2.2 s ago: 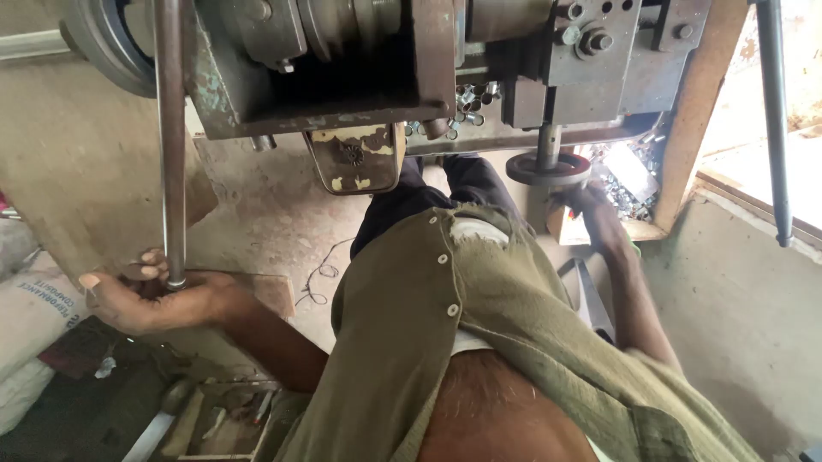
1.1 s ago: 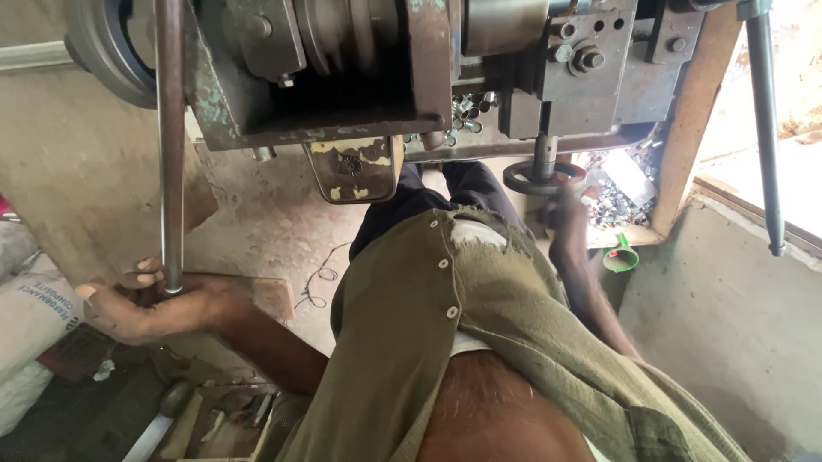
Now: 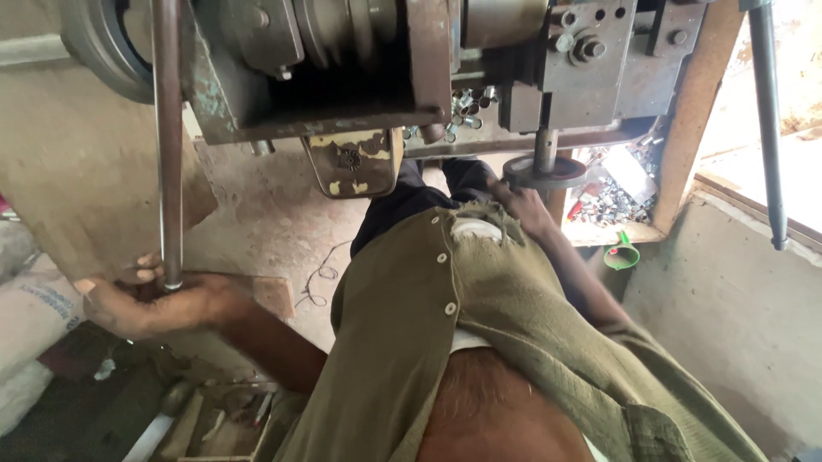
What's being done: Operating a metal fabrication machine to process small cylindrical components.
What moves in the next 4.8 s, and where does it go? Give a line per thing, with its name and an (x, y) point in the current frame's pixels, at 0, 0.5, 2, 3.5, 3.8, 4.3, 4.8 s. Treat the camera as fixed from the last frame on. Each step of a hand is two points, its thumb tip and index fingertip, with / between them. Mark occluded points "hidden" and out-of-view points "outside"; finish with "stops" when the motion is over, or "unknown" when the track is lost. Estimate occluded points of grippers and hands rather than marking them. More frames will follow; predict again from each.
left hand: (135, 261)/(101, 285) (165, 264)/(128, 286) (138, 263)/(99, 283) (130, 270)/(93, 276) (140, 263)/(102, 289) (139, 265)/(103, 285) (145, 261)/(102, 284)
right hand: (508, 173)/(508, 183) (515, 182)/(508, 175) (614, 164)/(562, 167) (558, 183)/(547, 172) (566, 181)/(540, 199) (617, 162)/(559, 164) (501, 182)/(505, 207)

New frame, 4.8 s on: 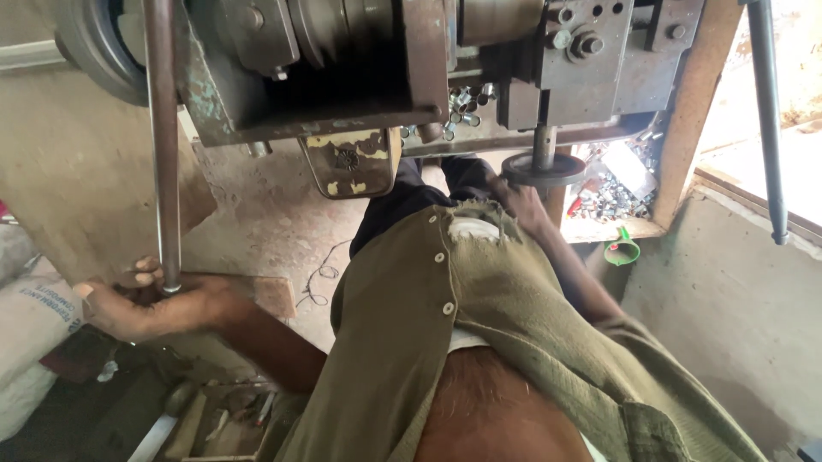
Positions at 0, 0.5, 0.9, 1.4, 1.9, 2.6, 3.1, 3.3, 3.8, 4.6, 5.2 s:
long steel lever: (164, 144) (176, 147) (163, 148) (166, 151) (168, 151) (169, 151) (170, 149) (168, 152) (167, 151) (168, 152) (177, 155)
left hand: (141, 264)/(97, 288) (160, 268)/(122, 285) (135, 274)/(91, 285) (129, 270)/(84, 291) (152, 293)/(102, 290) (157, 269)/(106, 293) (145, 265)/(103, 291) (146, 268)/(100, 290) (142, 272)/(102, 294) (143, 271)/(105, 295) (161, 274)/(124, 294)
right hand: (500, 179)/(504, 205) (502, 179)/(499, 187) (531, 194)/(520, 190) (584, 171)/(545, 178) (612, 158)/(560, 162) (567, 188)/(550, 190) (508, 184)/(505, 190) (576, 183)/(543, 197) (608, 171)/(566, 174) (536, 178)/(535, 195) (519, 183)/(513, 173)

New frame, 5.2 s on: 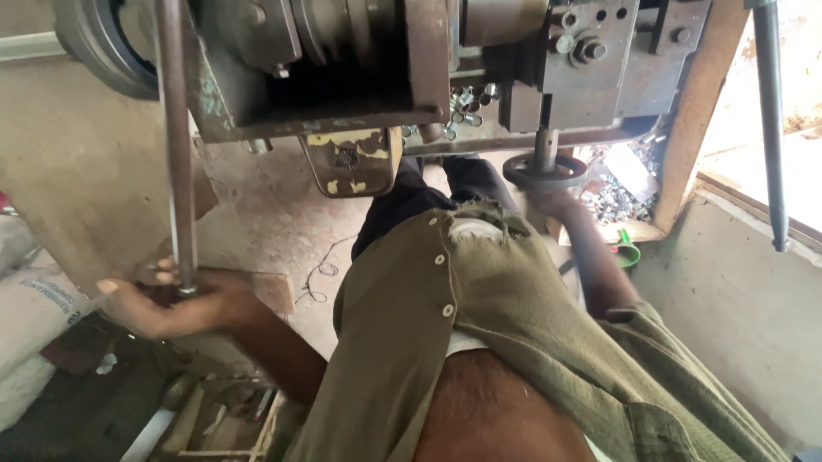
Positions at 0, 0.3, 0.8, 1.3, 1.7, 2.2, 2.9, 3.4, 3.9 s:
left hand: (159, 266)/(121, 285) (147, 257)/(97, 285) (135, 265)/(96, 290) (142, 263)/(98, 286) (136, 265)/(99, 286) (155, 259)/(106, 283) (137, 262)/(90, 284) (134, 267)/(87, 290) (137, 260)/(96, 280)
right hand: (521, 181)/(514, 171) (507, 176)/(503, 188) (538, 184)/(532, 176) (618, 164)/(570, 160) (613, 161)/(566, 165) (560, 199)/(548, 194) (551, 203)/(538, 197) (610, 171)/(566, 166) (621, 164)/(566, 161)

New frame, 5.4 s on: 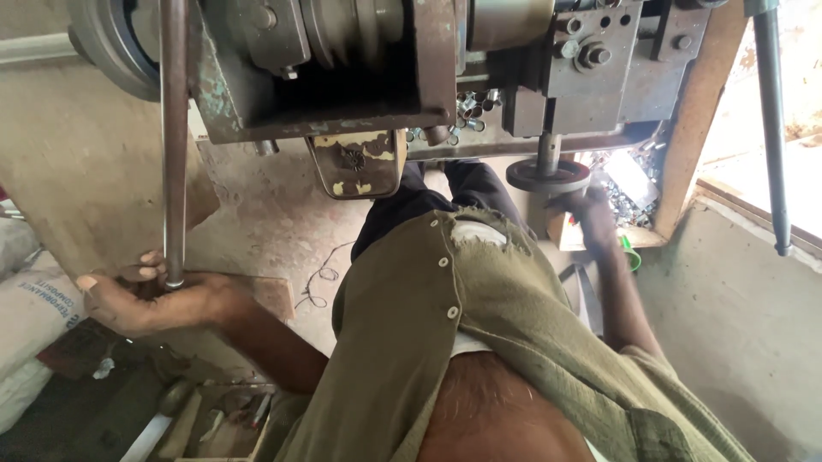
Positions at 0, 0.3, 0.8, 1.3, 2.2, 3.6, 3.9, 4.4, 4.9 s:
left hand: (136, 256)/(91, 276) (135, 278)/(96, 272) (134, 263)/(88, 275) (138, 261)/(96, 278) (151, 268)/(116, 283) (136, 274)/(95, 278) (137, 258)/(97, 274) (155, 258)/(116, 276) (95, 282)/(92, 256)
right hand: (561, 197)/(553, 172) (538, 184)/(532, 209) (618, 164)/(561, 165) (605, 164)/(564, 181) (512, 177)/(531, 183) (615, 161)/(560, 165) (513, 182)/(509, 181) (506, 177)/(505, 188) (549, 194)/(539, 184)

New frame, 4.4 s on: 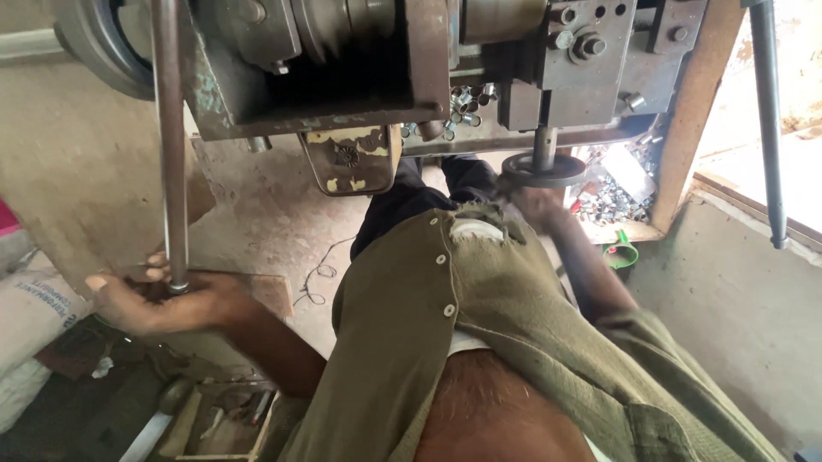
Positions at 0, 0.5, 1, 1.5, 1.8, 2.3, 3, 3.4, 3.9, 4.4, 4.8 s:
left hand: (148, 265)/(109, 284) (89, 290)/(85, 263) (124, 271)/(82, 288) (137, 264)/(87, 286) (132, 267)/(90, 289) (141, 266)/(100, 288) (135, 270)/(93, 289) (157, 265)/(98, 297) (153, 263)/(104, 292) (141, 261)/(100, 285) (155, 268)/(110, 291)
right hand: (502, 177)/(501, 188) (545, 194)/(535, 183) (600, 170)/(562, 165) (613, 162)/(559, 165) (563, 169)/(540, 189) (528, 202)/(511, 207) (565, 187)/(558, 173) (602, 175)/(560, 171) (614, 164)/(558, 166) (496, 181)/(499, 188) (502, 195)/(510, 183)

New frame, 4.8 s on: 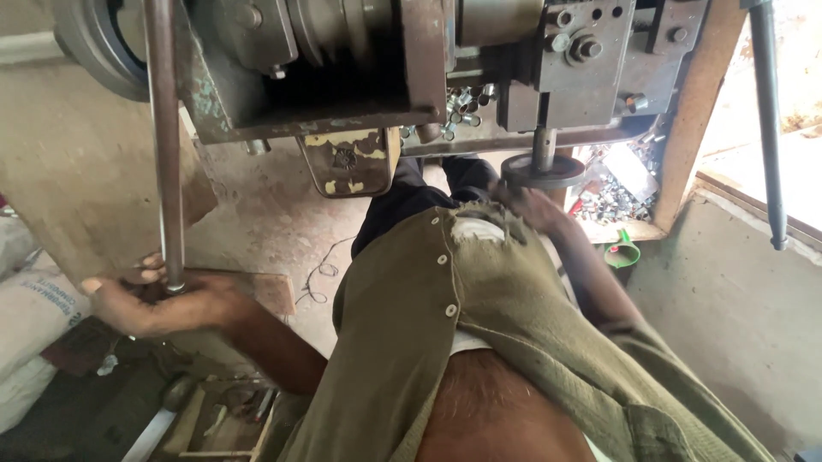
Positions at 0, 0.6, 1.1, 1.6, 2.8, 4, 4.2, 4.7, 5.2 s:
long steel lever: (166, 144) (163, 142) (161, 143) (164, 140) (158, 114) (163, 96) (170, 97) (151, 98) (154, 103)
left hand: (152, 263)/(106, 285) (131, 280)/(92, 278) (121, 287)/(94, 273) (112, 307)/(99, 270) (89, 281)/(97, 260) (122, 277)/(146, 282) (120, 279)/(142, 273) (82, 293)/(82, 272) (101, 294)/(89, 272)
right hand: (504, 190)/(512, 177) (558, 188)/(544, 176) (612, 166)/(566, 162) (616, 164)/(561, 167) (538, 177)/(538, 174) (513, 163)/(500, 157) (503, 163)/(500, 161) (553, 189)/(542, 186) (593, 164)/(559, 176)

